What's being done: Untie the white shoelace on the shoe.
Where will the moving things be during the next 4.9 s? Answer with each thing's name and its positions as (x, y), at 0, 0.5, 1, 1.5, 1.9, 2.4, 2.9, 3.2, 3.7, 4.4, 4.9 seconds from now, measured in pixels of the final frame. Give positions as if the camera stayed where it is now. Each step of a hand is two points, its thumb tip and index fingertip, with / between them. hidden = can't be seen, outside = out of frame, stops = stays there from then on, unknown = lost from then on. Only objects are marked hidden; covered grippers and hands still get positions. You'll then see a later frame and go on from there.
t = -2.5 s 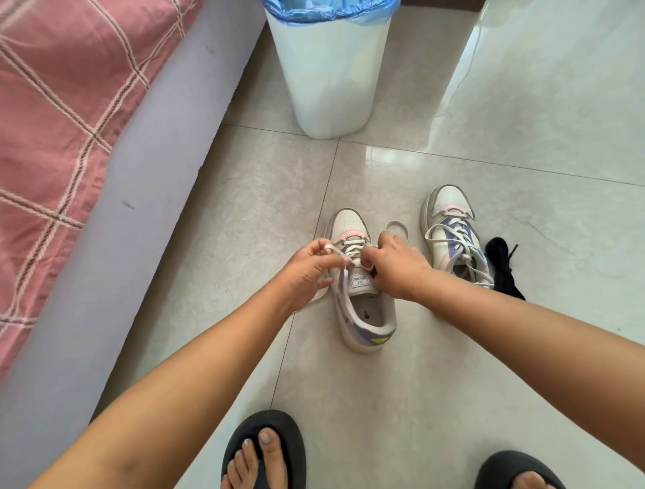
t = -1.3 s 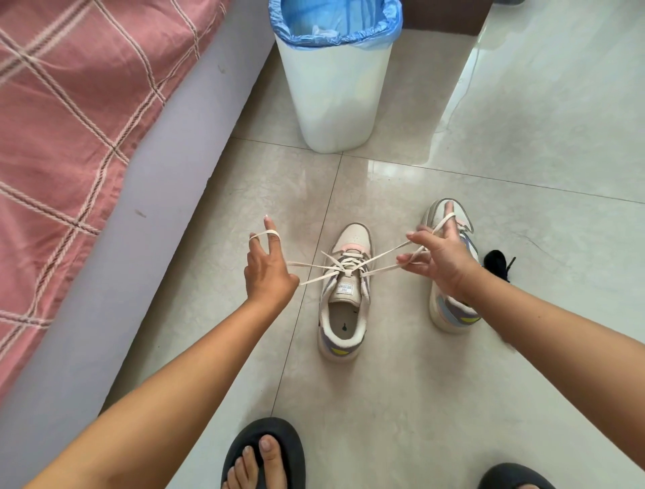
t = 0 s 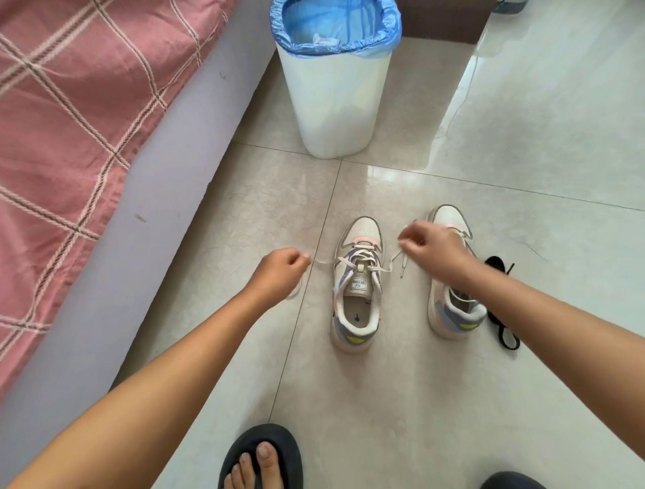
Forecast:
white and lavender sneaker: (357, 284) (371, 274) (374, 277) (377, 271) (377, 272) (376, 286) (385, 273) (386, 274) (379, 280) stops
white shoelace: (360, 259) (368, 247) (366, 235) (384, 234) (376, 237) (363, 254) (376, 240) (385, 239) (368, 247) (352, 251) (360, 249)
left hand: (303, 253)/(302, 271) (355, 267)/(347, 284) (365, 218)/(371, 230) (360, 249)/(350, 258) (365, 246)/(356, 259) (334, 253)/(325, 243) (341, 256)/(339, 254) (343, 277)/(350, 270) (339, 272)/(335, 267) (273, 258)/(281, 248) (308, 257)/(318, 250)
right hand: (402, 237)/(403, 235) (386, 266)/(391, 252) (363, 260)/(362, 260) (403, 240)/(410, 236) (389, 265)/(396, 254) (394, 271)/(397, 261) (405, 266)/(410, 256) (402, 264)/(407, 256) (397, 268)/(398, 260) stops

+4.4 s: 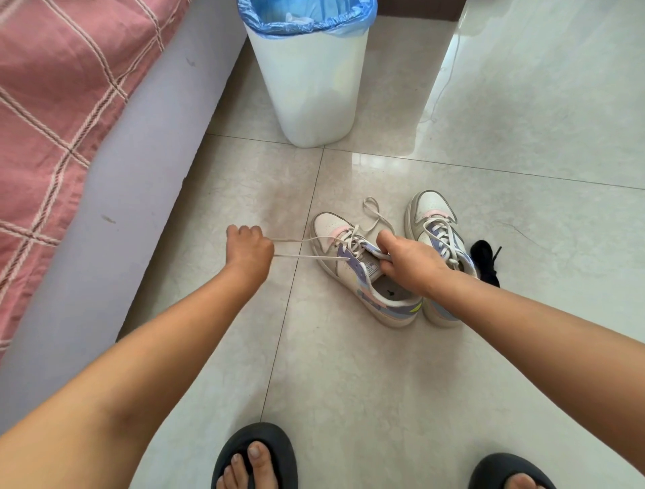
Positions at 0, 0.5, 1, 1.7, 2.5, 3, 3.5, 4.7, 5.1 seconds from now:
white and lavender sneaker: (365, 271) (365, 271) (342, 285) (344, 283) (343, 281) (341, 282) (339, 280) (350, 291) (348, 292)
white shoelace: (338, 243) (346, 240) (343, 252) (348, 251) (348, 246) (350, 245) (345, 246) (346, 259) (345, 257)
left hand: (256, 254)/(265, 243) (293, 251)/(302, 243) (342, 286)/(330, 273) (322, 287)/(321, 268) (320, 287)/(318, 270) (320, 287)/(318, 269) (320, 288)/(317, 270) (327, 285)/(317, 271) (338, 260)/(332, 265)
right hand: (383, 258)/(386, 248) (383, 259)/(387, 249) (349, 265)/(361, 269) (358, 255)/(362, 268) (383, 237)/(393, 255) (446, 190)/(447, 190) (390, 223)/(387, 233) (371, 282)/(373, 268) (354, 255)/(359, 258)

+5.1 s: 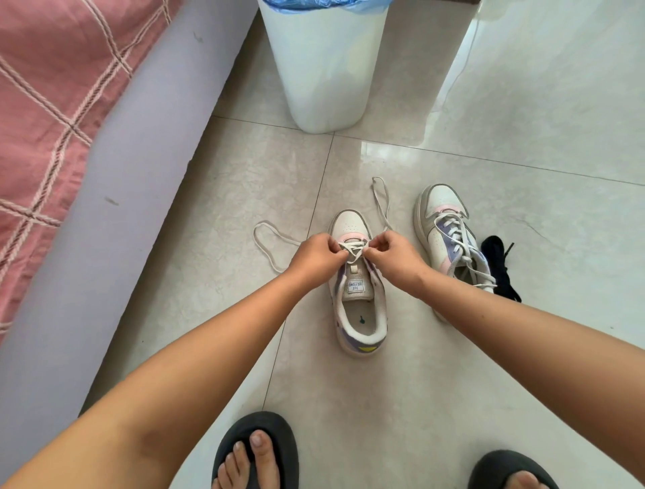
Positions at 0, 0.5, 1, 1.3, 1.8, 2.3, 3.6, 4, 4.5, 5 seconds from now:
white and lavender sneaker: (356, 283) (356, 283) (352, 285) (351, 280) (351, 281) (352, 280) (364, 270) (360, 269) (365, 265) (362, 258)
white shoelace: (354, 248) (351, 246) (343, 247) (343, 243) (339, 242) (345, 243) (353, 232) (357, 232) (351, 232) (353, 221)
left hand: (346, 251)/(340, 256) (337, 244)/(333, 244) (330, 251)/(330, 258) (319, 264)/(315, 248) (328, 249)/(326, 252) (329, 246)/(327, 255) (315, 242)/(313, 260) (346, 237)/(345, 239) (267, 242)/(262, 240) (347, 224)/(344, 230)
right hand: (363, 247)/(368, 249) (359, 246)/(360, 247) (358, 244)/(358, 243) (370, 252)/(375, 249) (358, 241)/(360, 239) (365, 239)/(372, 245) (383, 231)/(388, 243) (374, 234)/(380, 242) (421, 227)/(423, 228) (373, 226)/(379, 227)

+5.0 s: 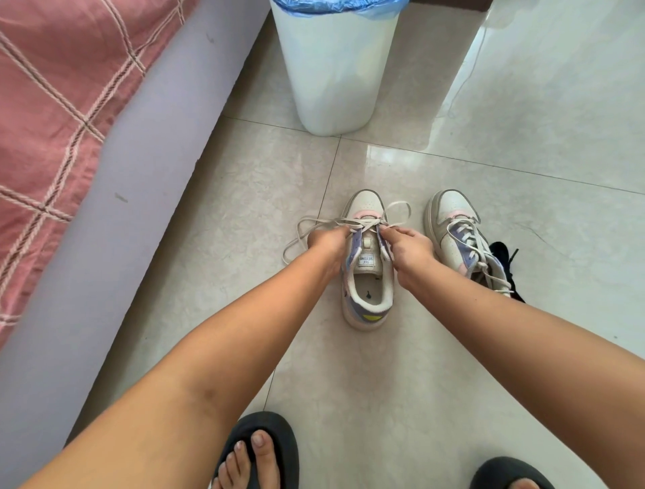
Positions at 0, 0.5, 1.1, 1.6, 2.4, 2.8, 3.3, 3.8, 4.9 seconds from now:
white and lavender sneaker: (367, 260) (369, 258) (390, 258) (384, 256) (329, 261) (328, 262) (348, 276) (348, 276) (341, 269)
white shoelace: (359, 224) (368, 226) (379, 225) (396, 217) (394, 215) (378, 235) (360, 232) (370, 254) (377, 255)
left hand: (353, 226)/(349, 232) (307, 228)/(323, 223) (289, 196)/(285, 206) (360, 247)/(354, 237) (297, 247)/(298, 240) (296, 244)/(298, 239) (343, 232)/(339, 218) (376, 279)/(357, 293) (314, 247)/(309, 262)
right hand: (378, 229)/(384, 231) (427, 250)/(415, 238) (424, 184)/(426, 186) (426, 197)/(435, 199) (474, 162)/(468, 191) (432, 213)/(440, 218) (388, 251)/(405, 256) (370, 261)/(356, 289) (464, 260)/(461, 274)

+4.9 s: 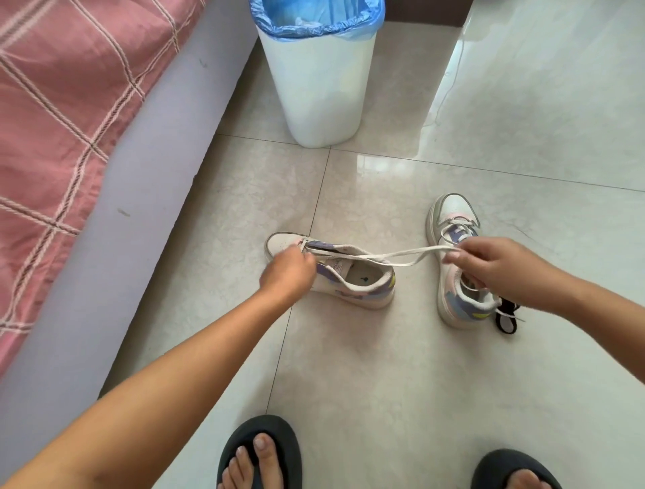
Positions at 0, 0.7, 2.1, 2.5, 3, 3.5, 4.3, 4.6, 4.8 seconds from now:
white and lavender sneaker: (335, 271) (329, 269) (370, 274) (376, 280) (375, 281) (351, 281) stops
white shoelace: (368, 256) (310, 242) (277, 239) (273, 246) (269, 245) (301, 248) (269, 243) (263, 239) (260, 241)
left hand: (308, 252)/(304, 267) (298, 243)/(295, 236) (332, 236)/(335, 236) (196, 237)/(197, 228) (345, 249)/(355, 246) (279, 240)/(284, 228) (320, 202)/(328, 208) (315, 205)/(318, 209) (323, 254)/(313, 250)
right hand: (448, 256)/(447, 269) (330, 280)/(335, 241) (381, 279)/(376, 243) (393, 288)/(384, 253) (392, 287)/(383, 253) (366, 289)/(357, 255) (363, 286)/(350, 260) stops

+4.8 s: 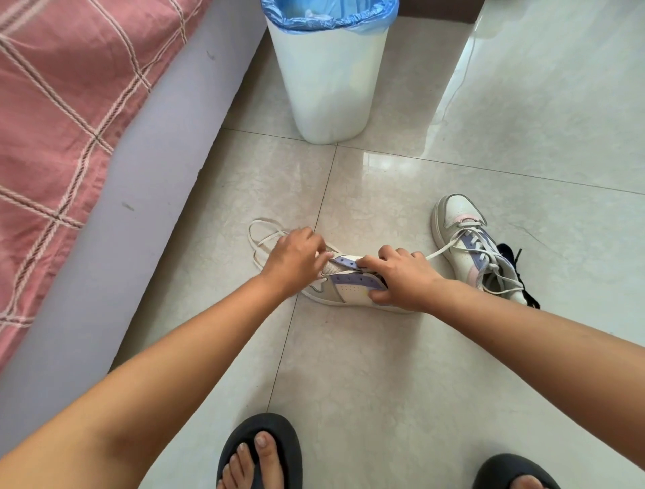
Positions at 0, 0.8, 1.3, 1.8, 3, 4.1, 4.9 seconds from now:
white and lavender sneaker: (354, 282) (368, 275) (375, 269) (374, 269) (384, 296) (375, 298) (375, 298)
white shoelace: (265, 238) (278, 236) (262, 238) (265, 236) (273, 247) (375, 244) (357, 215)
left hand: (328, 253)/(318, 248) (301, 280)/(300, 270) (309, 261)/(298, 249) (306, 252)/(300, 250) (289, 266)/(293, 260) (381, 225)/(370, 156) (336, 181)/(346, 211)
right hand: (367, 288)/(357, 257) (377, 282)/(372, 249) (386, 275)/(384, 242) (383, 276)/(382, 244) (361, 294)/(390, 273) (360, 226)/(359, 245) (380, 211)/(377, 224)

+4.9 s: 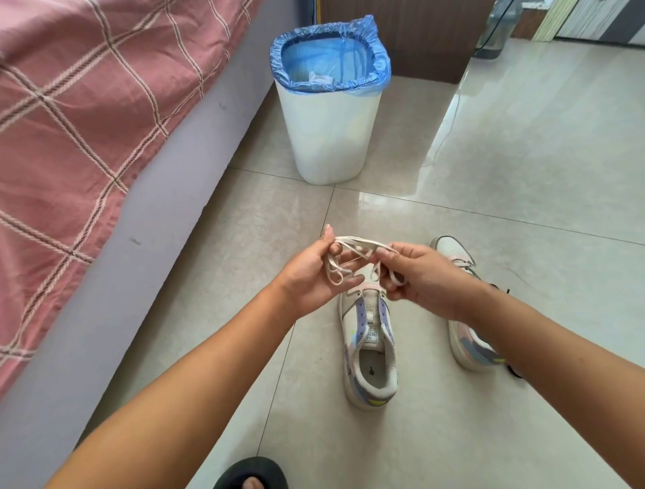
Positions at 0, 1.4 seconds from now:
white shoelace: (353, 256) (380, 240)
left hand: (334, 224)/(343, 252) (297, 64)/(289, 84)
right hand: (374, 253)/(371, 266) (374, 224)/(382, 227)

